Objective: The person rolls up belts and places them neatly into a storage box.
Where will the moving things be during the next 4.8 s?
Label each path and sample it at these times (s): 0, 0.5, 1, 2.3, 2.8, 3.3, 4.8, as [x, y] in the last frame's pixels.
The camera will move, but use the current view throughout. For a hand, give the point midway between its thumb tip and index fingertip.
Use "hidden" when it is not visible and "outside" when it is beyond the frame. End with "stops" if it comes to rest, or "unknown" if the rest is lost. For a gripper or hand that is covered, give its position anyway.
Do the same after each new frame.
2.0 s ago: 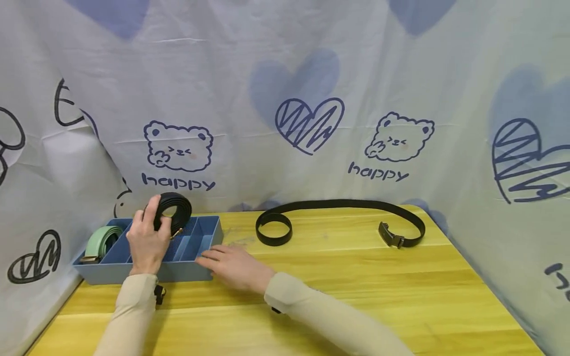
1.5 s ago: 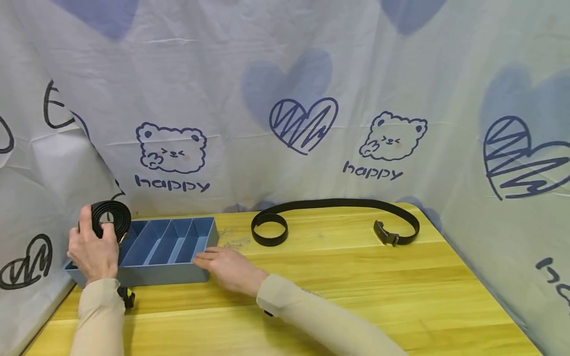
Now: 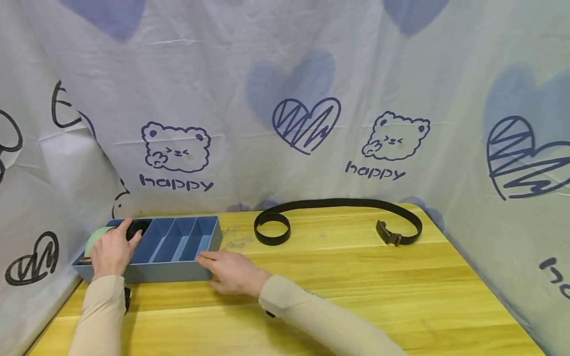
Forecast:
left hand: [143, 221] [143, 222] [144, 223] [252, 240] [278, 249] [278, 259] [291, 257]
right hand: [205, 266] [204, 267] [205, 267] [286, 234] [280, 246] [289, 233] [292, 245]

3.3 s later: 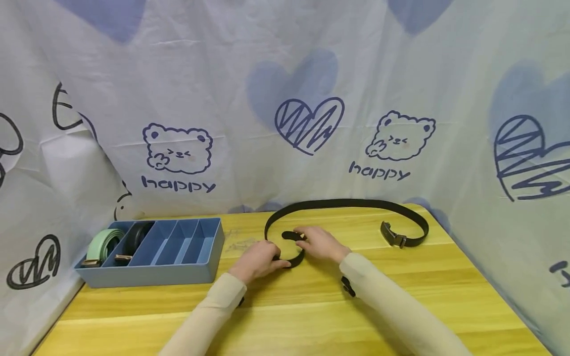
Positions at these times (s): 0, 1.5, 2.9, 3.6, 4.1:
left hand: [281, 261] [294, 259] [290, 258] [293, 253] [294, 255]
right hand: [292, 235] [295, 247] [290, 247] [293, 252] [294, 255]

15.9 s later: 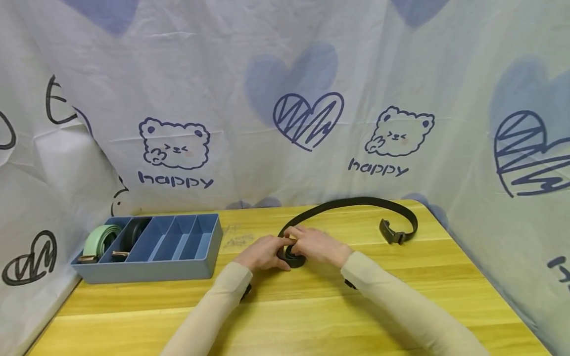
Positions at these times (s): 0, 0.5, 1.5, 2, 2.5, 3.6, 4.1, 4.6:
black belt with dark metal buckle: [323, 206] [321, 207] [320, 208] [318, 207] [317, 209] [316, 211] stops

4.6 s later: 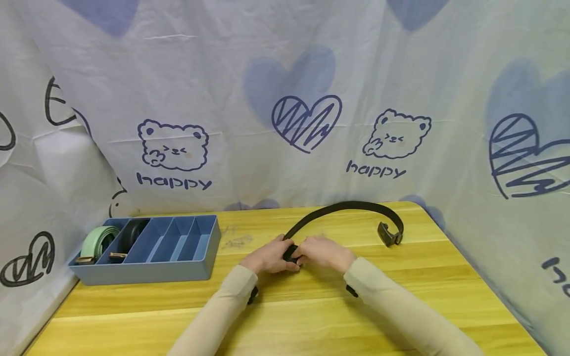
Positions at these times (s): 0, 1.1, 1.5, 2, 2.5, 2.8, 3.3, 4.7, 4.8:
black belt with dark metal buckle: [313, 215] [308, 216] [306, 218] [304, 218] [303, 219] [303, 220] [302, 220] [298, 224] [298, 224]

